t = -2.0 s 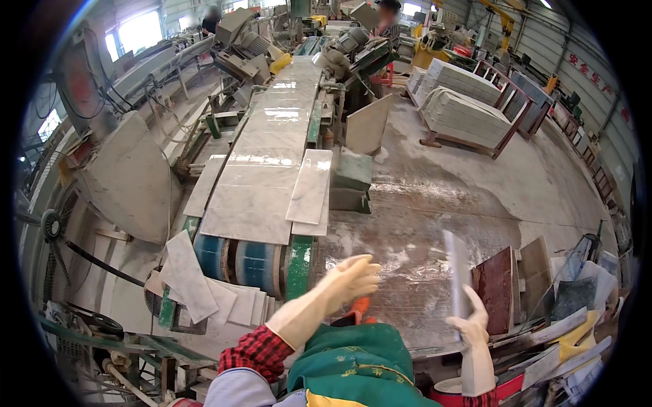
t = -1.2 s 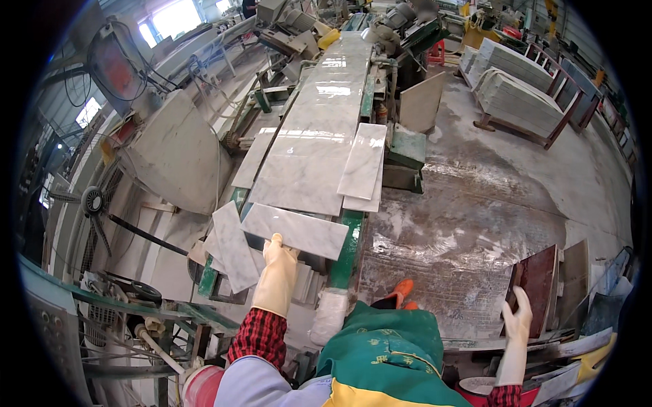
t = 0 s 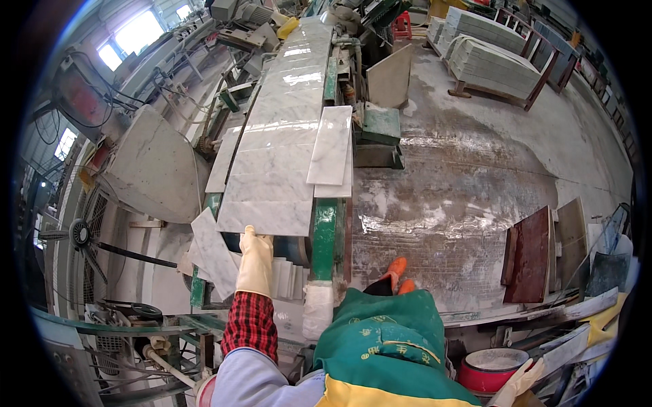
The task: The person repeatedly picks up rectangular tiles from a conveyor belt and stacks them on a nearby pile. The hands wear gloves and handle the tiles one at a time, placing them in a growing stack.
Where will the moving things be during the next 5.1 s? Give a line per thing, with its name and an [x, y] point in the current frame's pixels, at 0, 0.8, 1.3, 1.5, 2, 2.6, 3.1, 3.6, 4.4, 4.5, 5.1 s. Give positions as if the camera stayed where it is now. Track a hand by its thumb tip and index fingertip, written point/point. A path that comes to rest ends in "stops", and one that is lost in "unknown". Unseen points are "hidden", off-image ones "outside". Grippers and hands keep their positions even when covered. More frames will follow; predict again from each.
white marble tile: [265, 218] [265, 212] [269, 210] [266, 210] [266, 207] [267, 206] [267, 204] [268, 202] [269, 195] stops
left hand: [252, 222]/[251, 218] [263, 232]/[247, 211] [261, 225]/[266, 196] [268, 223]/[275, 190] [273, 226]/[277, 189] [274, 227]/[276, 188] [275, 225]/[276, 186] [272, 226]/[278, 185] [295, 220]/[297, 202] [328, 228]/[337, 219] [357, 232]/[358, 228]
right hand: [531, 364]/[543, 362] [544, 349]/[553, 348] [540, 351]/[550, 350] [540, 351]/[550, 351] [543, 353]/[546, 360] [540, 355]/[543, 361] [537, 357]/[541, 362] [534, 359]/[538, 364] [525, 356]/[536, 369] [524, 358]/[537, 370] [518, 362]/[534, 362]

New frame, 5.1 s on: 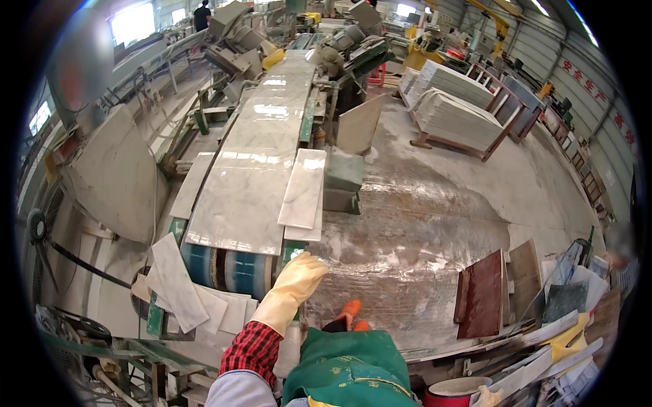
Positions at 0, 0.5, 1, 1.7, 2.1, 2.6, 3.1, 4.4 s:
white marble tile: [514, 379] [514, 362] [342, 257] [229, 262] [229, 257] [226, 252] [227, 249] [232, 247]
left hand: [323, 275]/[325, 272] [327, 273]/[329, 267] [331, 259]/[348, 251] [213, 260]/[219, 258] [215, 256]/[218, 257] [219, 258]/[220, 257] [212, 248]/[217, 247] [215, 262]/[209, 258]
right hand: [484, 386]/[500, 384] [507, 366]/[513, 356] [373, 307]/[366, 267] [480, 324]/[489, 313] [504, 382]/[515, 382] [501, 385]/[512, 384] [498, 387]/[509, 386] [505, 381]/[513, 380]

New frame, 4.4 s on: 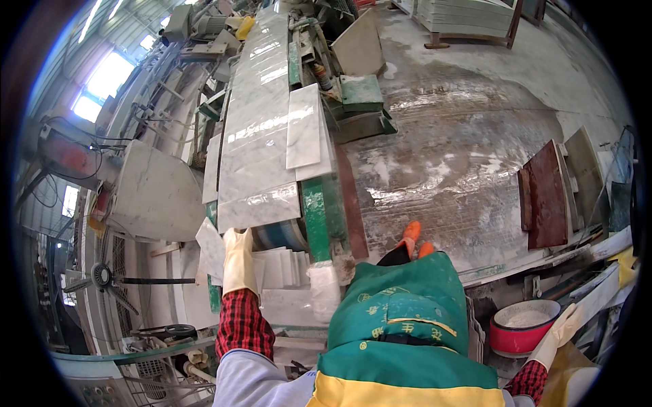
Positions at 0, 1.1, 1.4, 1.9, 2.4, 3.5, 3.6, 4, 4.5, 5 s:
white marble tile: [259, 209] [256, 208] [257, 205] [258, 202] [247, 193] stops
white marble tile: hidden [586, 307] [586, 307] [586, 307] [575, 314] [569, 241] [538, 207] [297, 202] [260, 224] [263, 222]
left hand: [249, 228]/[244, 227] [260, 210]/[263, 186] [265, 197]/[257, 185] [271, 196]/[258, 185] [327, 206]/[332, 200] [363, 195]/[367, 189] [375, 192]/[380, 184] [302, 203]/[304, 190] [244, 233]/[245, 226] [251, 229]/[250, 226]
right hand: [574, 305]/[582, 305] [564, 306]/[577, 308] [570, 303]/[582, 307] [570, 304]/[582, 307] [556, 312]/[573, 320] [546, 282]/[567, 259] [521, 262]/[541, 225] [359, 243]/[338, 204] [450, 202]/[454, 176] [538, 245]/[544, 234]

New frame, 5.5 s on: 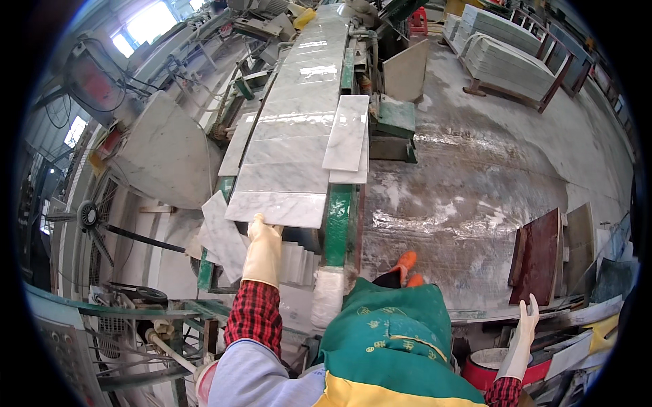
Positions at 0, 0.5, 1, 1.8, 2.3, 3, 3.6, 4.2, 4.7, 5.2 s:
white marble tile: [275, 209] [275, 205] [277, 202] [277, 199] [276, 198] [279, 195] [278, 195] [279, 184] stops
left hand: [259, 213]/[258, 211] [259, 211]/[259, 208] [266, 212]/[267, 207] [272, 218]/[252, 199] [273, 213]/[253, 199] [274, 216]/[285, 179] [285, 208]/[289, 175] [382, 217]/[388, 214] [370, 218]/[372, 216] [369, 217]/[373, 215]
right hand: [523, 303]/[531, 293] [520, 305]/[528, 297] [520, 308]/[528, 300] [523, 315]/[530, 307] [540, 328]/[551, 322] [547, 353]/[557, 354] [547, 357]/[550, 364] [541, 370]/[549, 375] [535, 364]/[543, 369] [532, 364]/[539, 370]

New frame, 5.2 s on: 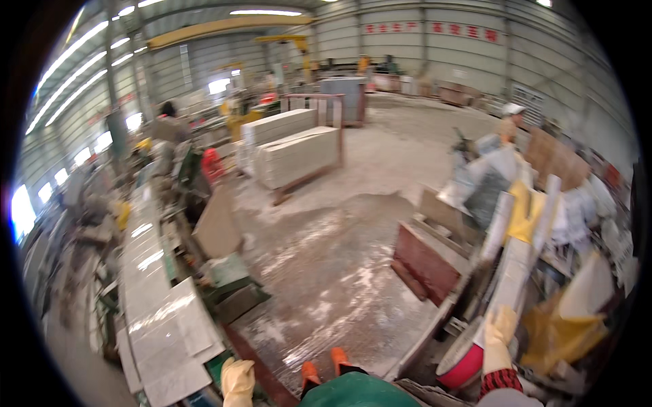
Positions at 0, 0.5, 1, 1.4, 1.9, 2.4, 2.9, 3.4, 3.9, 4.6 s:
white marble tile: [501, 310] [501, 310] [491, 325] [491, 325] [436, 302] [256, 340] [189, 387] [189, 401] [187, 402] [184, 397]
left hand: [250, 370]/[251, 366] [248, 369]/[249, 365] [246, 369]/[248, 366] [247, 370]/[250, 367] [252, 367]/[254, 366] [252, 367]/[252, 360] [205, 386]/[206, 378] [183, 406]/[181, 406] outside/[180, 406] [180, 403]/[178, 403]
right hand: [489, 315]/[502, 307] [484, 320]/[496, 311] [471, 330]/[494, 315] [487, 329]/[500, 309] [449, 312]/[454, 283] [302, 350]/[284, 313] [239, 389]/[203, 382] [303, 329]/[291, 308] [414, 310]/[413, 297] [419, 322]/[418, 308]

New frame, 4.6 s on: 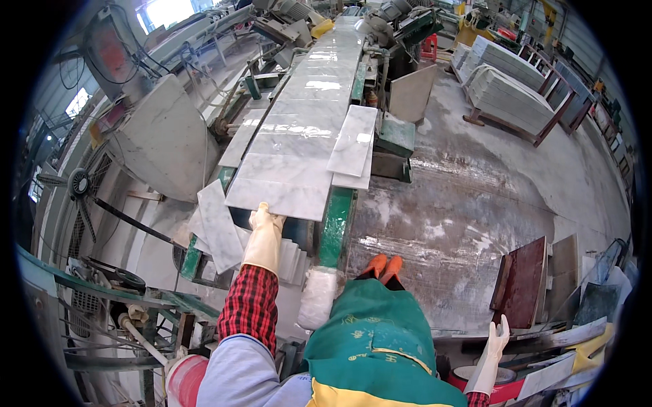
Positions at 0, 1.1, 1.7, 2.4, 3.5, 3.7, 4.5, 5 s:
white marble tile: [276, 198] [286, 191] [284, 191] [284, 188] [268, 180] stops
white marble tile: hidden hidden hidden [541, 380] [542, 377] [544, 373] [526, 278] [313, 201]
left hand: [265, 201]/[261, 199] [273, 202]/[269, 200] [274, 204]/[271, 208] [271, 208]/[257, 202] [283, 204]/[261, 190] [283, 206]/[264, 193] [283, 202]/[268, 189] [317, 212]/[322, 210]
right hand: [492, 324]/[502, 315] [534, 366]/[547, 362] [529, 372]/[538, 377] [525, 373]/[532, 379] [521, 368]/[522, 370] [524, 363]/[528, 363] [513, 298]/[533, 278] [349, 248]/[333, 212]

